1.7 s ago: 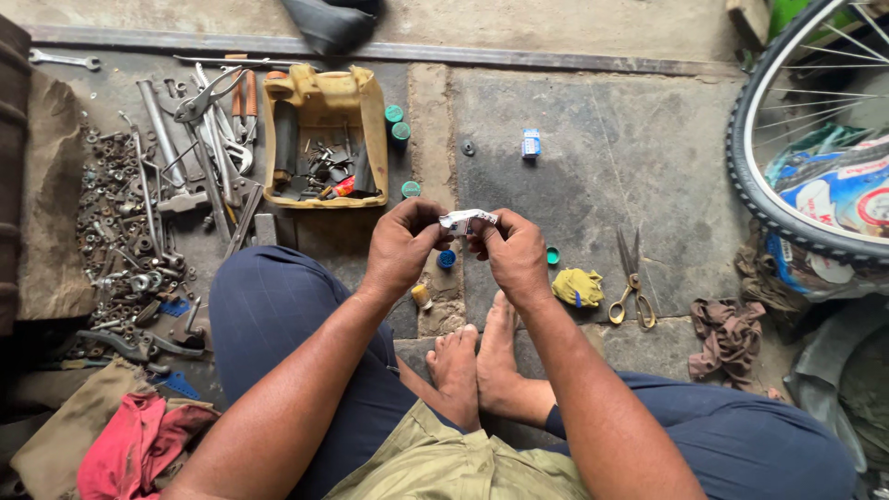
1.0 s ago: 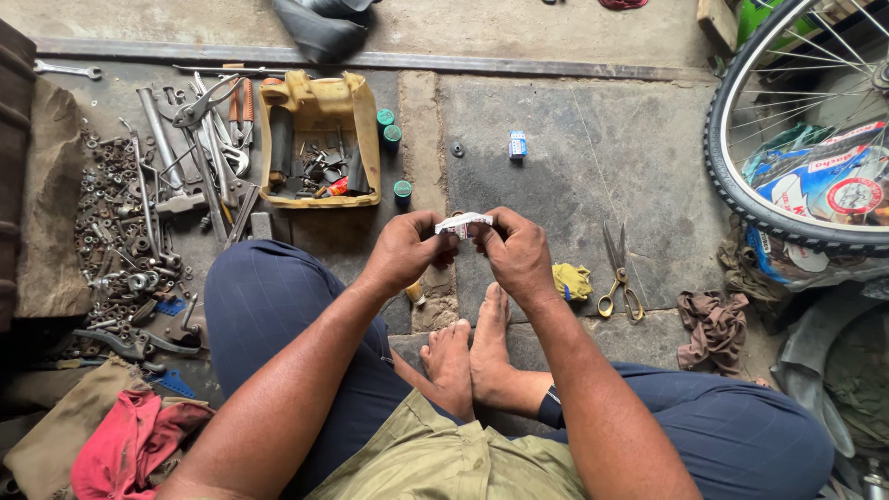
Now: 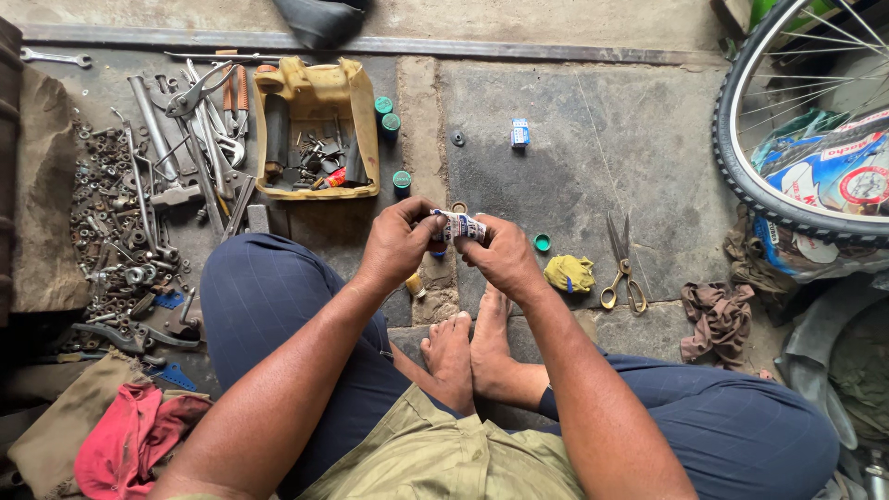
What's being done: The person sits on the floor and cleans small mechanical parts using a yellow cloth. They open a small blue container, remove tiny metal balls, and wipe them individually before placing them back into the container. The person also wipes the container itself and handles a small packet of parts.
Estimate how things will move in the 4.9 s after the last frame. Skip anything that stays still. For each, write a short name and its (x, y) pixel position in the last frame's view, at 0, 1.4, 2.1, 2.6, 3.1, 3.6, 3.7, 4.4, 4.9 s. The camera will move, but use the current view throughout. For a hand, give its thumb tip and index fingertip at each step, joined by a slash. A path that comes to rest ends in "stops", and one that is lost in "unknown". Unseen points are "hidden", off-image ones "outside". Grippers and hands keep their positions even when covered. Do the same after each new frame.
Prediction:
small white printed packet: (460, 225) (440, 228) (447, 236) (447, 235) (448, 235) (445, 234) (444, 233) (445, 223) (450, 221)
left hand: (442, 219)/(445, 222) (425, 239)/(424, 239) (424, 234)/(431, 234) (423, 233)/(431, 229) (427, 233)/(429, 235) (431, 237)/(433, 238) (429, 236)/(434, 237) (432, 232)/(430, 229) (446, 220)/(442, 237)
right hand: (457, 242)/(461, 240) (443, 236)/(441, 230) (453, 241)/(448, 236) (451, 245)/(445, 232) (453, 241)/(448, 234) (451, 241)/(448, 234) (452, 241)/(446, 233) (452, 233)/(454, 230) (461, 205)/(458, 231)

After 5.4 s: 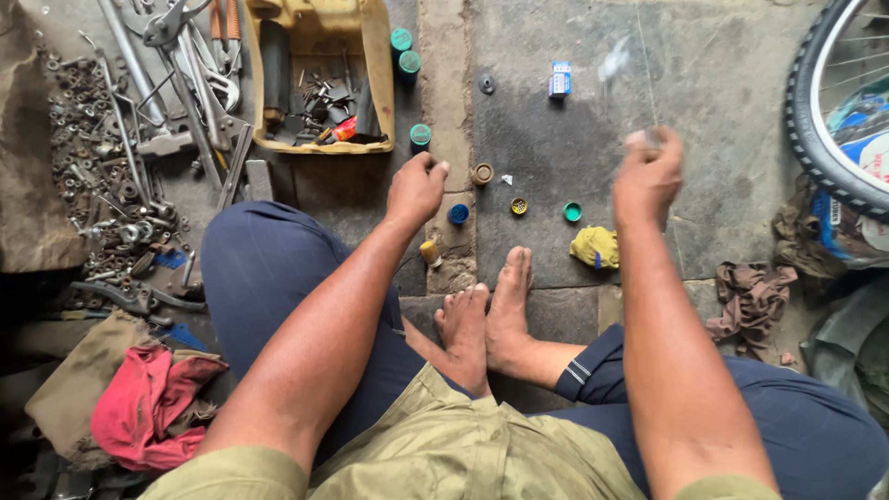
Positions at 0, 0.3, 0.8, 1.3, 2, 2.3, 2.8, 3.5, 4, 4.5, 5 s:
small white printed packet: (614, 60) (639, 1) stops
small blue container: (458, 214) (457, 213) (455, 211) (453, 209) (456, 209) (454, 210) (458, 204) (516, 190) (555, 222) (565, 232) (544, 246)
green lid: (572, 211) (572, 211) (572, 211) (572, 211) (572, 211) (572, 211) (572, 211) (586, 185) (640, 218) (604, 233) (566, 255)
left hand: (444, 168)/(436, 172) (454, 214)/(468, 210) (440, 210)/(452, 203) (445, 211)/(454, 204) (444, 213)/(458, 203) (440, 222)/(458, 199) (450, 214)/(455, 195) (508, 213)/(516, 181) (544, 242)/(563, 204) (547, 248)/(565, 210) (533, 263)/(551, 228)
right hand: (640, 141)/(654, 133) (474, 258)/(466, 249) (456, 266)/(443, 259) (458, 263)/(452, 258) (455, 262)/(453, 253) (473, 231)/(480, 224) (509, 200)/(510, 193) (579, 199)/(590, 170) (620, 232)/(651, 189) (584, 253)/(613, 200) (554, 267)/(571, 233)

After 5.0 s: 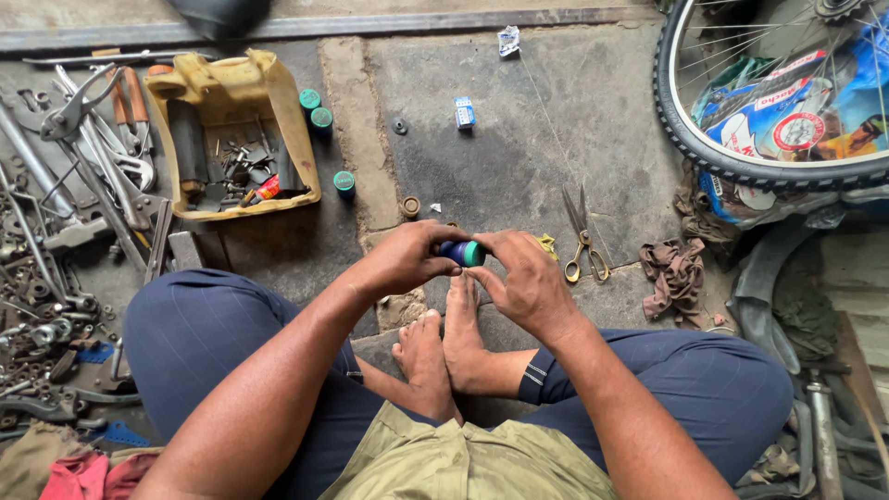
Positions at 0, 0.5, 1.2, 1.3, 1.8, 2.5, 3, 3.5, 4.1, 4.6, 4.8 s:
small blue container: (456, 251) (443, 252) (422, 215) (413, 210) (349, 118) (347, 106) stops
green lid: (472, 254) (458, 259) (440, 207) (428, 202) (350, 109) (346, 97) stops
small blue container: (346, 189) (346, 189) (346, 189) (346, 189) (346, 189) (346, 189) (346, 189) (346, 189) (346, 189) (365, 194) (362, 196)
green lid: (343, 181) (343, 181) (343, 181) (343, 181) (343, 181) (343, 181) (343, 181) (343, 181) (343, 181) (375, 199) (379, 190)
small cream plastic cap: hidden hidden hidden hidden (360, 282) (360, 282) (360, 282) (363, 286) (388, 252) stops
left hand: (457, 272)/(466, 237) (444, 271)/(456, 242) (429, 231)/(429, 203) (418, 223)/(412, 193) (356, 210)/(343, 213) (329, 198)/(330, 200) (334, 190)/(336, 189) (341, 192)/(341, 189) (338, 212)/(340, 207) (332, 187)/(336, 188) (361, 175)/(375, 184)
right hand: (473, 270)/(479, 236) (462, 273)/(456, 245) (431, 211)/(442, 200) (420, 208)/(429, 197) (352, 123)/(348, 96) (344, 206)/(331, 187) (351, 238)/(350, 217) (362, 299)/(372, 277) (385, 257)/(387, 234) (360, 211)/(364, 187) (362, 192)/(379, 177)

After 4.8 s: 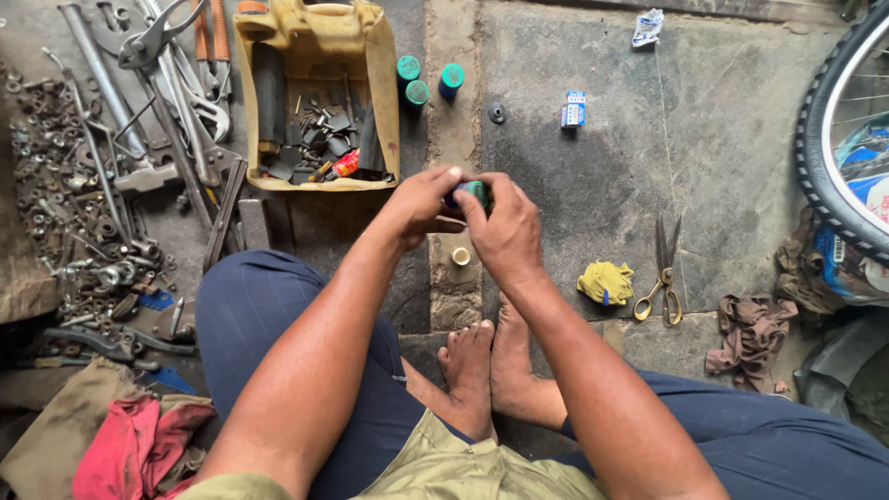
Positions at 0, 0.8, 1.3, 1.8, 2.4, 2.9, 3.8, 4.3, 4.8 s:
small blue container: (456, 197) (461, 222) (461, 217) (455, 235) (449, 224) stops
green lid: (474, 193) (549, 200) (543, 192) stops
yellow cloth with blue stripe: (606, 283) (606, 283) (606, 284) (632, 244) (652, 257) (762, 400) outside outside (343, 389)
left hand: (458, 173)/(469, 185) (466, 161)/(477, 210) (470, 198)/(465, 203) (459, 220)/(447, 226) (441, 191)/(425, 179) (586, 324)/(575, 306) (516, 457)/(543, 428) (424, 388)/(447, 358) (403, 292)/(413, 264)
right hand: (460, 197)/(481, 184) (541, 209)/(556, 185) (624, 274)/(634, 271) (632, 246)/(640, 241) (644, 243)/(648, 237) (813, 303)/(820, 300) (630, 340)/(622, 326) (519, 278)/(521, 270) (388, 448)/(407, 437)

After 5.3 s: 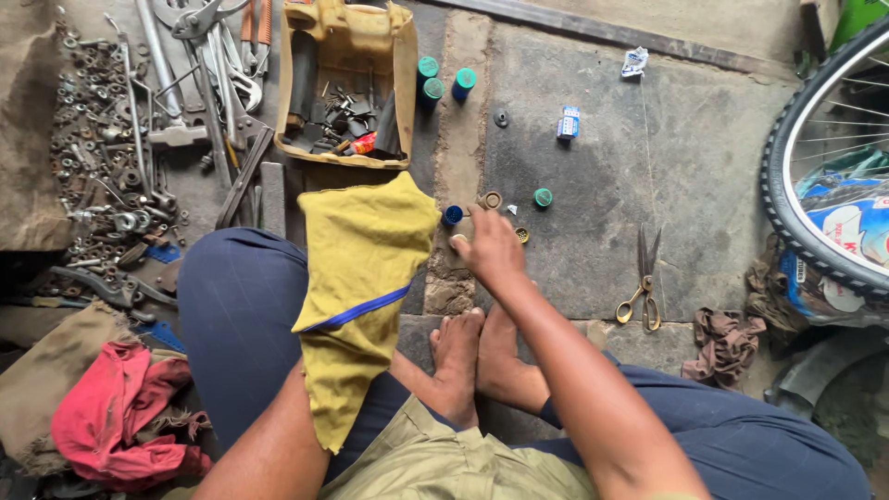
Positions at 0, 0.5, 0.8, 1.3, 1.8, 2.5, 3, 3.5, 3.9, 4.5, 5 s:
small blue container: (451, 217) (486, 212) (439, 251) (484, 226) (529, 201) (457, 169) (465, 179) stops
yellow cloth with blue stripe: (358, 285) (364, 284) (382, 296) (375, 316) (386, 304) (380, 290) (380, 296) (395, 292) (397, 295) (389, 307) (401, 302)
left hand: (386, 212)/(395, 195) (409, 219)/(409, 198) (449, 261)/(433, 230) (451, 282)/(430, 248) (459, 272)/(443, 237) (402, 250)/(417, 243) (398, 234)/(421, 225) (398, 234)/(429, 226) (398, 222)/(441, 220) (456, 274)/(427, 236) (462, 264)/(450, 231)
right hand: (456, 236)/(473, 202) (472, 225)/(487, 196) (438, 275)/(430, 228) (422, 284)/(418, 261) (524, 215)/(540, 172) (458, 184)/(461, 159) (557, 216)/(563, 200) (521, 239)/(532, 222) (508, 241)/(516, 214) (453, 283)/(430, 249) (503, 269)/(508, 230)

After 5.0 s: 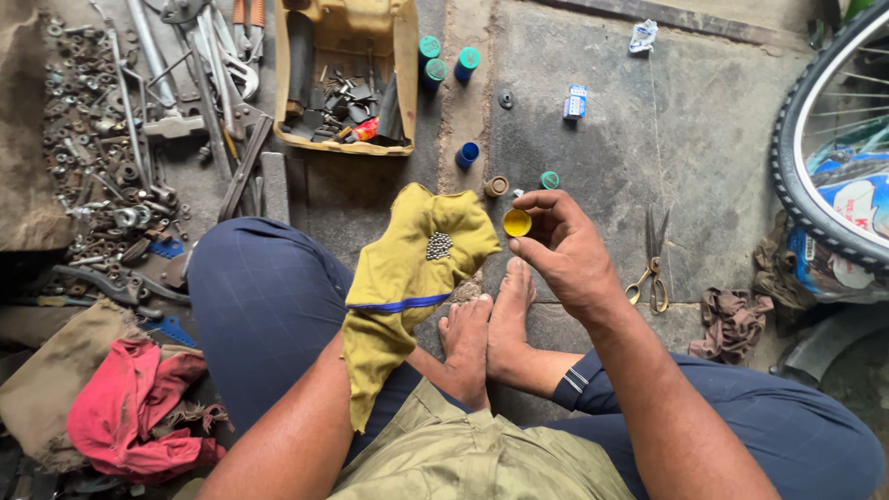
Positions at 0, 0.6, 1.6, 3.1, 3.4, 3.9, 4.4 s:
yellow cloth with blue stripe: (410, 278) (400, 289) (404, 307) (394, 281) (435, 286) (430, 288) (441, 285)
small yellow cap: (517, 222) (518, 229) hidden (535, 232) stops
small cream plastic cap: (464, 226) (464, 226) (477, 215) (358, 209) (426, 229) (466, 266) (473, 260)
left hand: (471, 237)/(458, 204) (445, 229)/(443, 212) (424, 221)/(441, 251) (362, 192)/(375, 223) (417, 198)/(430, 227) (462, 235)/(464, 257) (468, 237)/(466, 261)
right hand: (511, 243)/(516, 204) (516, 240)/(520, 220) (479, 235)/(483, 205) (473, 281)/(449, 271) (514, 267)/(491, 266) (502, 285)/(480, 263) (488, 287)/(479, 247)

